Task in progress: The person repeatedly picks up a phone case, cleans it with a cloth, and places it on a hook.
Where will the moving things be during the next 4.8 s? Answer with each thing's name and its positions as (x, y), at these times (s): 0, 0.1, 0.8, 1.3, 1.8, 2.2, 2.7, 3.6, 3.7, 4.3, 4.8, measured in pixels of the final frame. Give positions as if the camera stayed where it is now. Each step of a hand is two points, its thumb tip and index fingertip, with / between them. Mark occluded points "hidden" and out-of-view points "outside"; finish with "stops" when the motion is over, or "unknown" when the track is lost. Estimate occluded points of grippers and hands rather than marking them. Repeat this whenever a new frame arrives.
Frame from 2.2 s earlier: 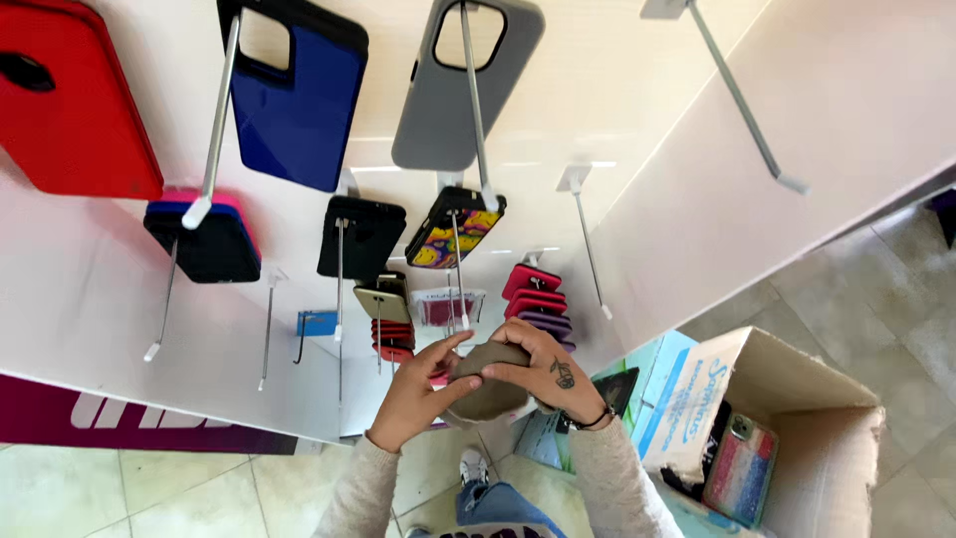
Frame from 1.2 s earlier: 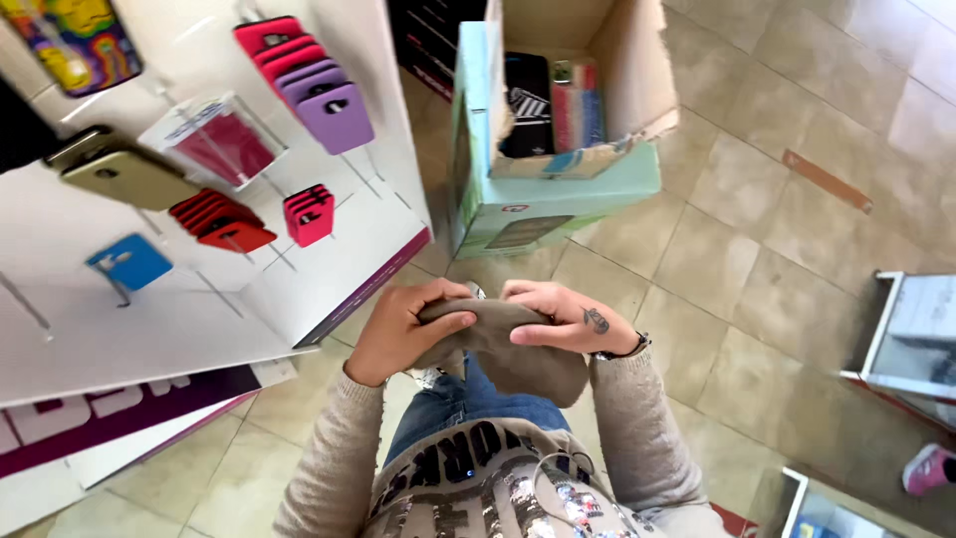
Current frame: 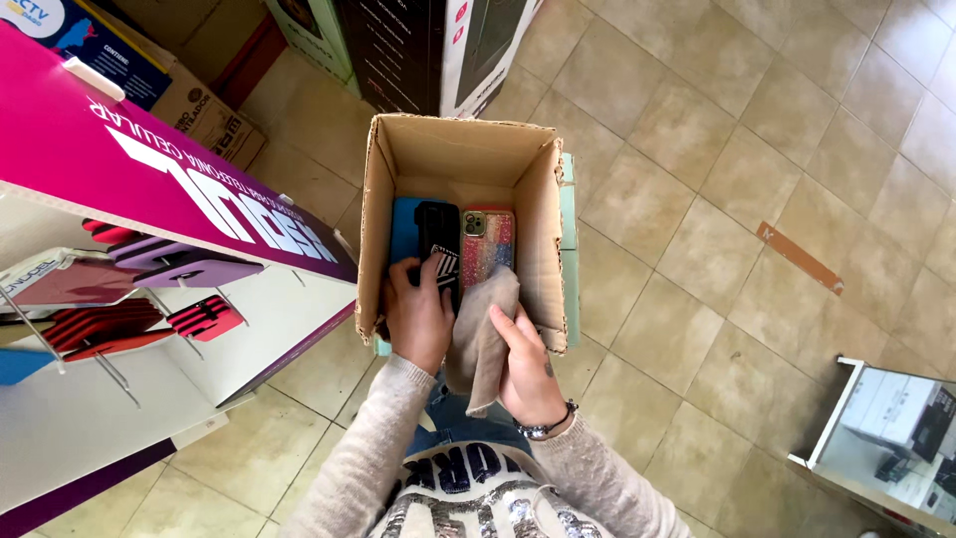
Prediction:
gray-brown cloth: (481, 336) (481, 333) (444, 372) outside outside outside outside outside outside outside outside
black phone case with white sneaker print: (439, 254) (439, 252) (419, 367) (237, 496) outside outside outside outside outside outside outside
left hand: (444, 291)/(437, 256) (438, 285)/(444, 256) (421, 392)/(443, 346) (175, 495)/(298, 476) outside outside outside outside outside outside outside/(121, 533)
right hand: (492, 302)/(494, 279) (494, 301)/(495, 278) (424, 416)/(426, 393) outside outside outside outside outside outside outside outside

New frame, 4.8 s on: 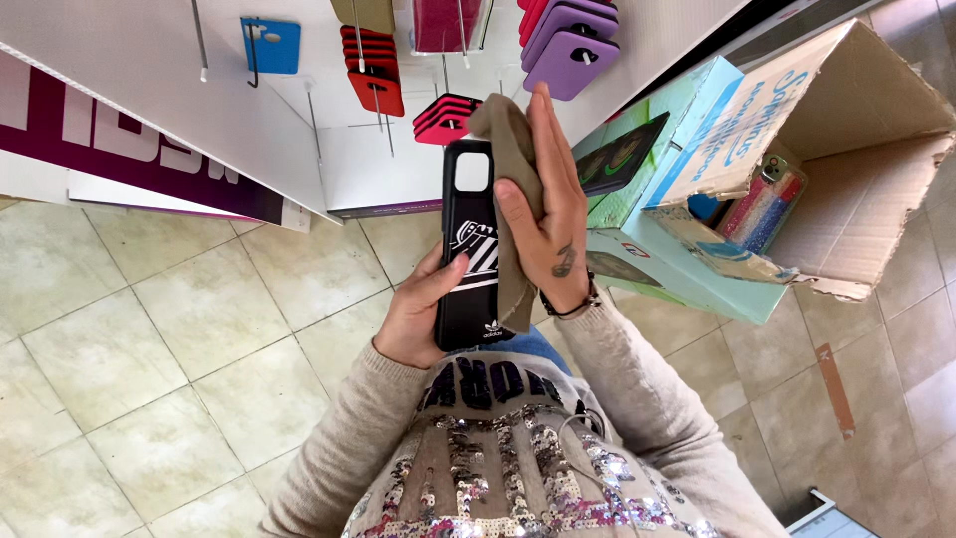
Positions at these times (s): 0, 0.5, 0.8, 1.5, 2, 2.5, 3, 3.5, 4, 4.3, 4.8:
gray-brown cloth: (511, 202) (476, 261) (471, 228) (470, 269) (487, 247) (467, 234) (479, 185) (484, 150) (460, 194) (457, 242) (465, 295)
black phone case with white sneaker print: (471, 247) (449, 239) (442, 250) (453, 227) (452, 234) (453, 228) (456, 243) (471, 239) (437, 224) (423, 212) (441, 210)
left hand: (467, 252)/(487, 221) (451, 226)/(441, 175) (426, 223)/(494, 209) (409, 202)/(493, 191) (430, 195)/(504, 197) (412, 195)/(491, 189) (435, 221)/(478, 189) (467, 228)/(465, 172) (425, 220)/(424, 165) (405, 219)/(412, 159) (421, 234)/(438, 168)
right hand: (502, 183)/(532, 111) (473, 268)/(470, 215) (449, 226)/(449, 179) (457, 348)/(434, 330) (473, 288)/(480, 263) (449, 301)/(440, 260) (462, 202)/(462, 155) (478, 201)/(486, 149) (459, 258)/(457, 216) (460, 293)/(456, 284) (472, 276)/(443, 257)

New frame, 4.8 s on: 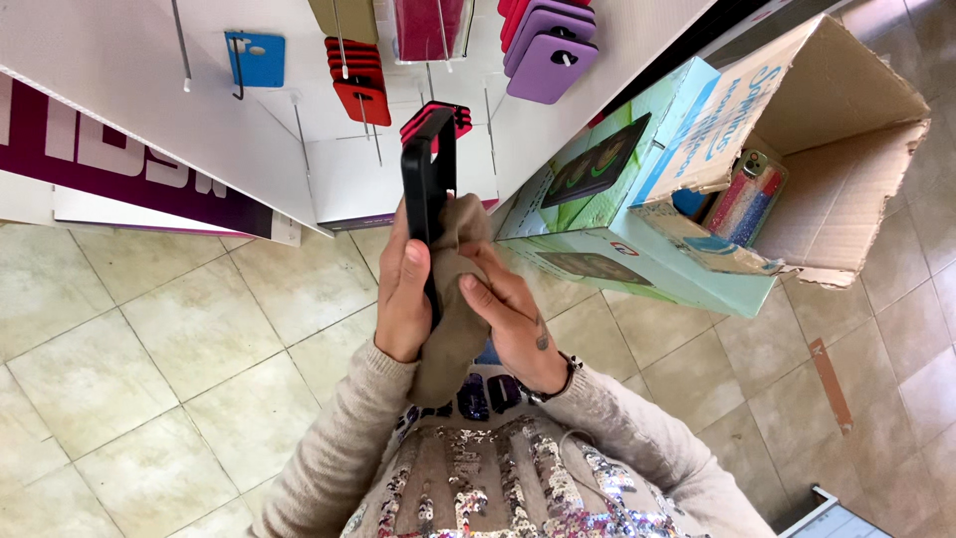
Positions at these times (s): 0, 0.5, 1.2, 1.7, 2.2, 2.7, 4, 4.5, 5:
gray-brown cloth: (456, 299) (464, 222) (467, 273) (448, 325) (463, 331) (477, 290) (455, 326) (487, 338) (440, 163)
black phone case with white sneaker print: (429, 214) (436, 256) (435, 239) (410, 220) (440, 232) (431, 283) (379, 282) (457, 292) (392, 98)
left hand: (409, 238)/(424, 173) (423, 246)/(467, 215) (423, 246)/(419, 187) (403, 246)/(391, 173) (420, 287)/(422, 199) (454, 291)/(389, 206) (333, 238)/(359, 223) (443, 287)/(460, 276) (358, 119)/(347, 66)
right hand: (462, 279)/(432, 261) (445, 218)/(453, 189) (452, 239)/(448, 240) (446, 286)/(449, 302) (451, 232)/(434, 236) (474, 298)/(462, 252) (477, 359)/(460, 352) (489, 282)/(494, 231) (446, 95)/(430, 64)

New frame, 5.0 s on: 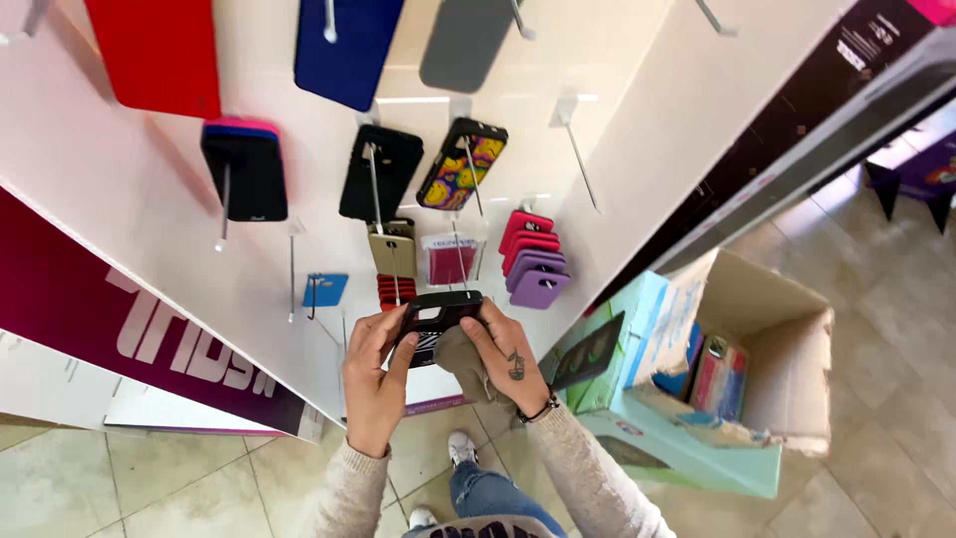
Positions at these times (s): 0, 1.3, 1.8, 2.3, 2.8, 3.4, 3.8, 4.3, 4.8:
gray-brown cloth: (463, 362) (402, 237) (426, 310) (445, 401) (541, 479) (708, 515) (754, 479) (748, 466) (782, 395)
black phone case with white sneaker print: (435, 324) (379, 177) (377, 184) (377, 184) hidden hidden hidden hidden hidden
green-edged clear glitter phone case: (720, 378) (720, 378) (720, 378) (720, 378) (720, 378) (720, 378) (720, 378) (717, 377) (760, 374)
left hand: (410, 336)/(406, 306) (358, 185)/(345, 168) (388, 266)/(393, 243) (455, 409)/(452, 354) (535, 485)/(528, 465) (748, 521)/(754, 520) (711, 402)/(701, 383) (722, 389)/(704, 363) (746, 386)/(752, 378)
right hand: (467, 318)/(456, 300) (409, 183)/(415, 200) (402, 264)/(412, 281) (445, 360)/(452, 375) (580, 471)/(583, 476) outside/(707, 495) (750, 493)/(739, 471) (760, 440)/(753, 431) (761, 416)/(760, 414)

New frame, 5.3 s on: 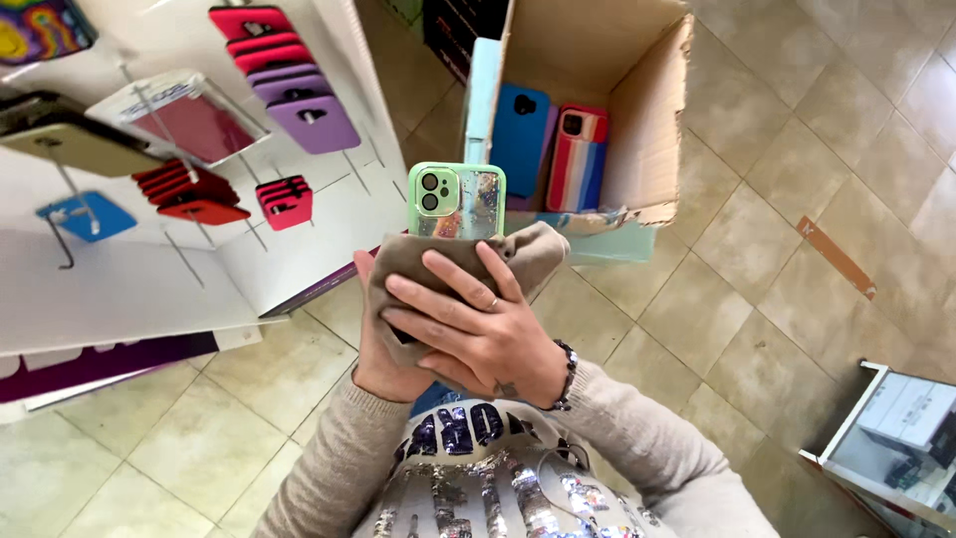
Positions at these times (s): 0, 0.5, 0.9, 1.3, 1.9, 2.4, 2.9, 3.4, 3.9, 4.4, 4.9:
gray-brown cloth: (456, 284) (255, 424) (214, 448) (144, 421) (144, 359) (159, 338) (211, 416) (163, 417) (228, 347) (215, 426) (188, 356)
green-edged clear glitter phone case: (456, 232) (270, 439) (225, 422) (182, 410) (187, 392) (233, 401) (168, 352) (171, 368) (213, 375) (193, 384) (238, 401)
left hand: (395, 248)/(479, 229) (176, 450)/(304, 385) (120, 480)/(250, 398) (87, 445)/(220, 354) (86, 423)/(224, 340) (174, 386)/(254, 345) (110, 386)/(183, 337) (114, 394)/(210, 346) (175, 404)/(202, 335) (149, 404)/(171, 338) (194, 405)/(235, 358)
right hand: (417, 358)/(385, 312) (252, 428)/(224, 386) (233, 441)/(194, 406) (139, 435)/(106, 372) (129, 360)/(105, 300) (135, 394)/(98, 350) (228, 492)/(191, 465) (151, 495)/(139, 468) (250, 367)/(236, 346) (209, 425)/(188, 384) (193, 383)/(156, 344)

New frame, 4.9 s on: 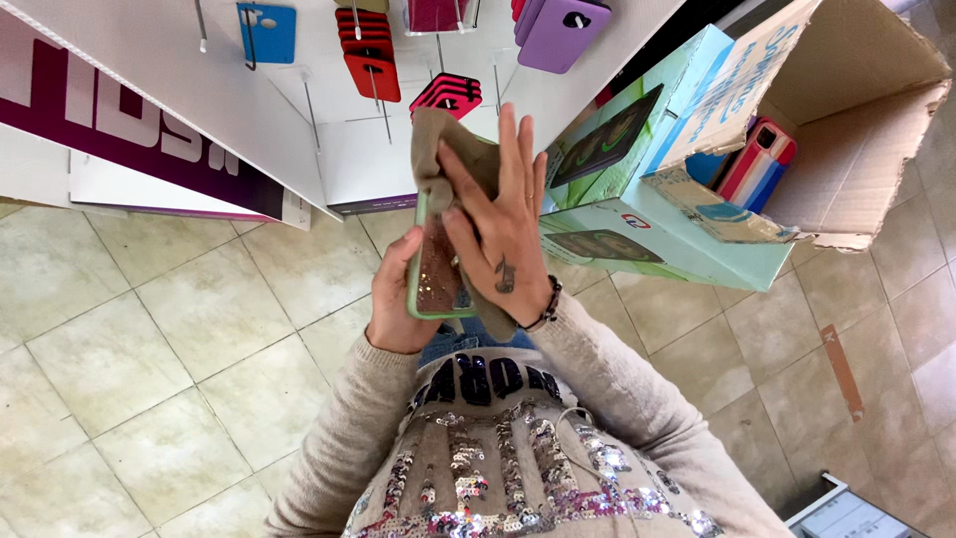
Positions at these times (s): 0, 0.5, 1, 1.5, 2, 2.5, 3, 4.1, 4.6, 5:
gray-brown cloth: (456, 179) (447, 246) (471, 257) (469, 181) (429, 203) (426, 174) (422, 162) (420, 210) (427, 339) (444, 296)
green-edged clear glitter phone case: (439, 247) (440, 193) (457, 204) (448, 238) (426, 221) (423, 232) (424, 238) (397, 226) (395, 207) (398, 206)
left hand: (408, 231)/(451, 207) (391, 198)/(473, 185) (410, 199)/(457, 181) (383, 214)/(452, 193) (372, 201)/(430, 169) (381, 207)/(438, 172) (390, 217)/(427, 179) (379, 221)/(385, 163) (367, 233)/(372, 164) (392, 263)/(375, 188)
right hand: (447, 206)/(435, 155) (431, 308)/(411, 298) (437, 295)/(433, 286) (436, 214)/(439, 198) (424, 240)/(406, 207) (434, 207)/(424, 167) (427, 191)/(418, 148) (418, 218)/(417, 166) (422, 278)/(407, 281) (457, 212)/(443, 218)

